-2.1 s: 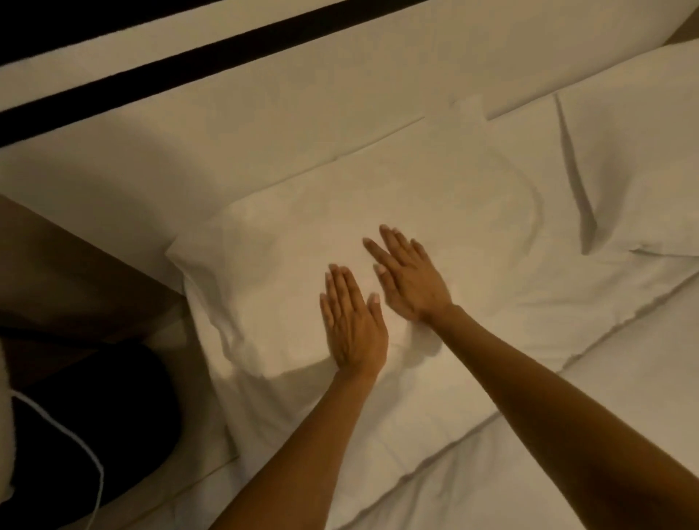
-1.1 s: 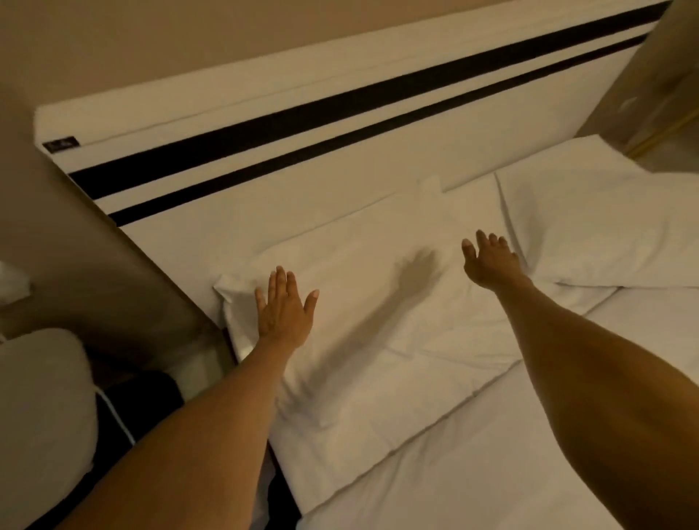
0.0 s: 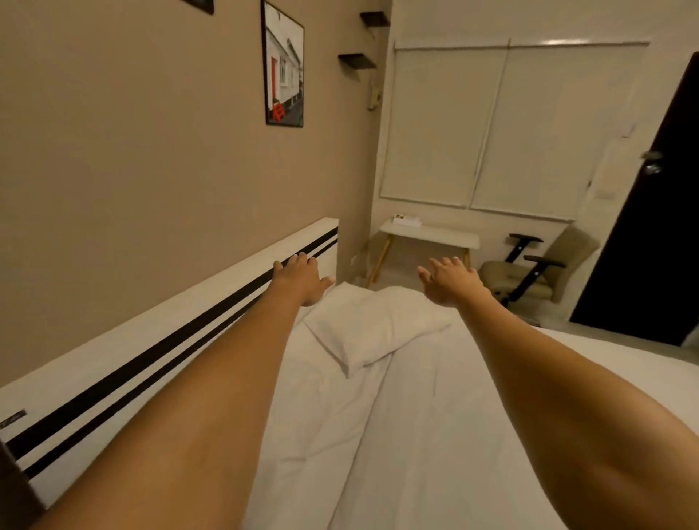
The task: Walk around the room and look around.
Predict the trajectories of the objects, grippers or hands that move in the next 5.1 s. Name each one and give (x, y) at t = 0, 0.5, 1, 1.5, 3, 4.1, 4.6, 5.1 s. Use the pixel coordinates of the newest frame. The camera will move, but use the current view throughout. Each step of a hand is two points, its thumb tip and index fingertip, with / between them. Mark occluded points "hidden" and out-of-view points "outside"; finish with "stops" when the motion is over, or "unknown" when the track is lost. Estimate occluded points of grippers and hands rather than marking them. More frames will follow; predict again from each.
left hand: (331, 277)/(309, 259) (556, 337)/(521, 301) outside unknown
right hand: (420, 271)/(431, 261) outside unknown

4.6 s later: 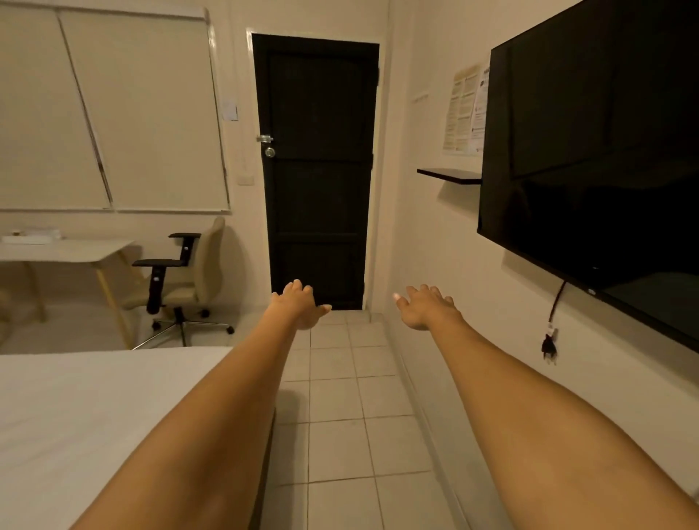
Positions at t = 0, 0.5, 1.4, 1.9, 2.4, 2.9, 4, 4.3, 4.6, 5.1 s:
left hand: (327, 306)/(308, 286) (311, 238)/(297, 227) (297, 211)/(284, 207) (265, 196)/(253, 191) (227, 192)/(212, 190) (159, 201)/(139, 199) (21, 212)/outside outside outside outside
right hand: (397, 296)/(410, 289) (357, 233)/(367, 228) (330, 207)/(335, 204) (291, 189)/(295, 188) (251, 184)/(251, 183) (184, 190)/(181, 190) (45, 200)/(38, 201) outside outside outside

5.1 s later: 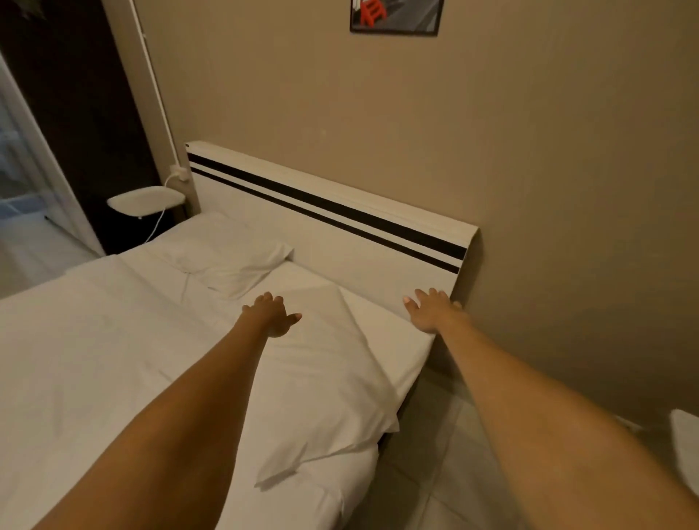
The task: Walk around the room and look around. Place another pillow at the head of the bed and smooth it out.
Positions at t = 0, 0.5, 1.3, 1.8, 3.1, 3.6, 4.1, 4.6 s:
white pillow: (311, 377) (311, 377) (311, 377) (312, 353) (325, 296) (326, 305) (327, 301) (334, 292)
left hand: (299, 313)/(275, 297) (279, 308)/(255, 303) (271, 358)/(260, 367) (274, 359)/(250, 376) (292, 311)/(294, 323) (305, 317)/(308, 326) (300, 316)/(295, 326) (304, 271)/(297, 263)
right hand: (406, 298)/(418, 290) (367, 282)/(373, 278) (342, 323)/(351, 321) (343, 332)/(356, 344) (327, 261)/(331, 259) (333, 264)/(338, 264) (337, 263)/(339, 258) (332, 271)/(339, 262)

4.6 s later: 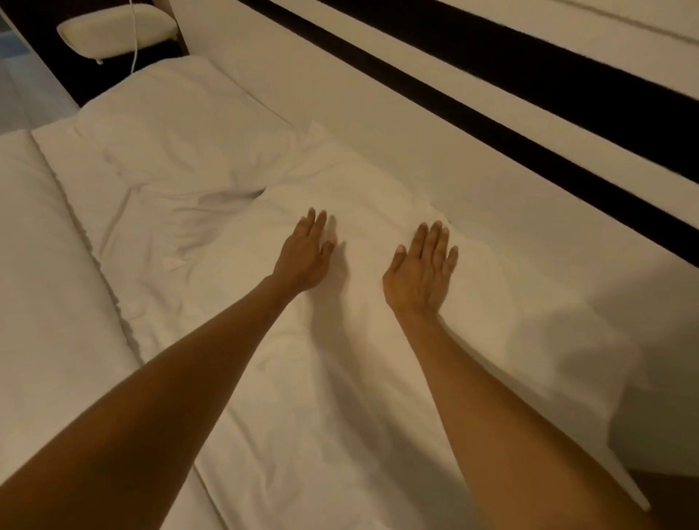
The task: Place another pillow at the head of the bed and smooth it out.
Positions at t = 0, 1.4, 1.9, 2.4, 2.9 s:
left hand: (331, 239)/(319, 210) (356, 304)/(355, 269) (261, 250)/(242, 221) (409, 221)/(399, 195) (355, 223)/(337, 196)
right hand: (405, 249)/(428, 225) (417, 368)/(445, 345) (494, 423)/(542, 410) (463, 288)/(492, 268) (519, 353)/(559, 337)

